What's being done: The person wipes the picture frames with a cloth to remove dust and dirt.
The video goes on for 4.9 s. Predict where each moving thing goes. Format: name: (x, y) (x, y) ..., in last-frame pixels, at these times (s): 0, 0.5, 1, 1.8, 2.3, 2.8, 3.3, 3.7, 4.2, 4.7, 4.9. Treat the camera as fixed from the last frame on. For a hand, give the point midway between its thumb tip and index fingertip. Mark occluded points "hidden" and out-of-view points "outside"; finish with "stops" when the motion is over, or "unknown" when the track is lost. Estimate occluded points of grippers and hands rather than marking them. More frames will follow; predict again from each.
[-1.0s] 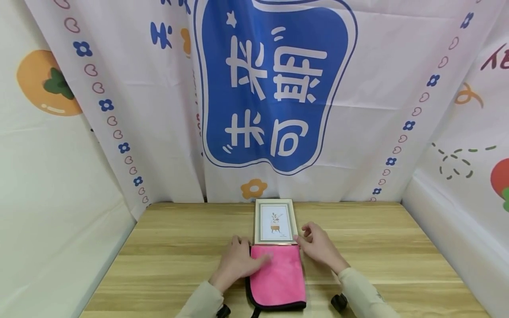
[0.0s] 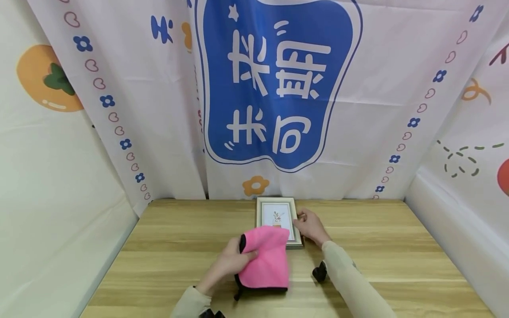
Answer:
pink cloth with black trim: (265, 259) (228, 215) (216, 195) (251, 212) (252, 214) (252, 221) (250, 230) (246, 243) (237, 246) (222, 208) (228, 205)
left hand: (250, 246) (215, 212) (206, 202) (246, 216) (245, 220) (246, 226) (244, 233) (238, 244) (230, 238) (213, 206) (220, 204)

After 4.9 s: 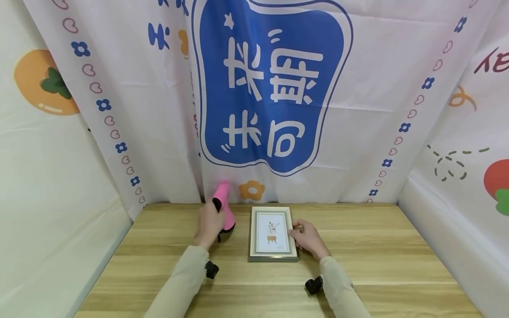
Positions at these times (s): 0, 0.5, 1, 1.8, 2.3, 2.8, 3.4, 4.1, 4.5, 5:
pink cloth with black trim: (224, 208) (244, 213) (247, 216) (245, 234) (244, 243) (242, 251) (227, 207) (254, 210) (254, 211) (254, 216)
left hand: (215, 208) (238, 215) (240, 224) (237, 237) (232, 249) (234, 252) (218, 207) (248, 219) (249, 220) (249, 227)

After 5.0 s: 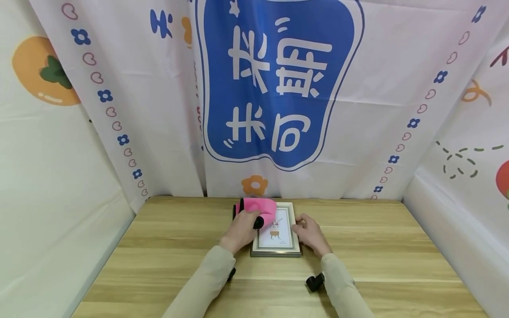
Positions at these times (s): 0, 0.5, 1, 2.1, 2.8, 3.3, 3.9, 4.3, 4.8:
pink cloth with black trim: (257, 211) (258, 219) (257, 227) (248, 237) (250, 200) (253, 206) (253, 207) (252, 209) (252, 215)
left hand: (251, 223) (249, 234) (245, 243) (238, 231) (241, 203) (252, 213) (253, 215) (252, 219) (251, 225)

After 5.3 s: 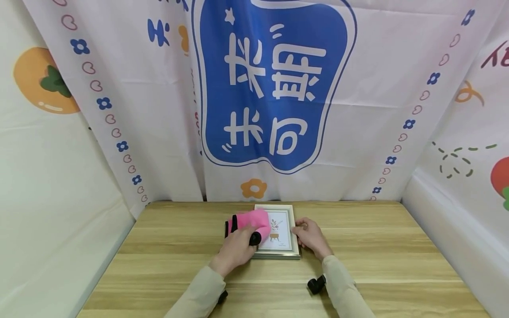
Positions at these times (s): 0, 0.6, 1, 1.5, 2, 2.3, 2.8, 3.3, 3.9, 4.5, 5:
pink cloth with black trim: (251, 225) (249, 235) (249, 240) (251, 246) (237, 206) (255, 202) (254, 208) (261, 210) (268, 209) (280, 208) (290, 203)
left hand: (249, 236) (246, 249) (245, 255) (241, 260) (228, 212) (246, 210) (255, 221) (265, 228) (269, 223) (278, 221) (284, 211)

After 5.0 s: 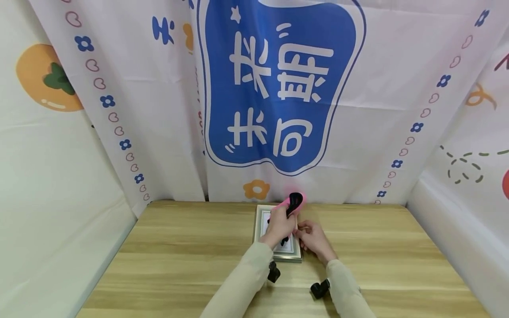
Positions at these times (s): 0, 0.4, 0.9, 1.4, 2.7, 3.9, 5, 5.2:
pink cloth with black trim: (293, 205) (289, 198) (259, 196) (239, 192) (261, 217) (283, 218) (287, 212) (279, 207)
left hand: (287, 213) (279, 208) (249, 198) (229, 202) (268, 232) (282, 231) (277, 215) (269, 212)

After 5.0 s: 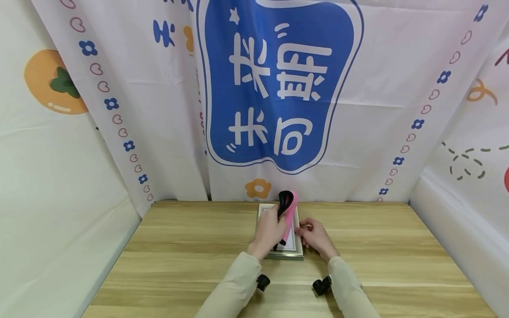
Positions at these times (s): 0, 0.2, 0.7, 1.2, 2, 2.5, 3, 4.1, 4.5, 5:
pink cloth with black trim: (288, 210) (280, 206) (251, 192) (260, 221) (269, 224) (280, 225) (288, 227) (243, 185) (261, 199) (260, 210)
left hand: (278, 214) (270, 210) (242, 200) (257, 234) (268, 239) (279, 239) (282, 237) (235, 195) (251, 207) (261, 219)

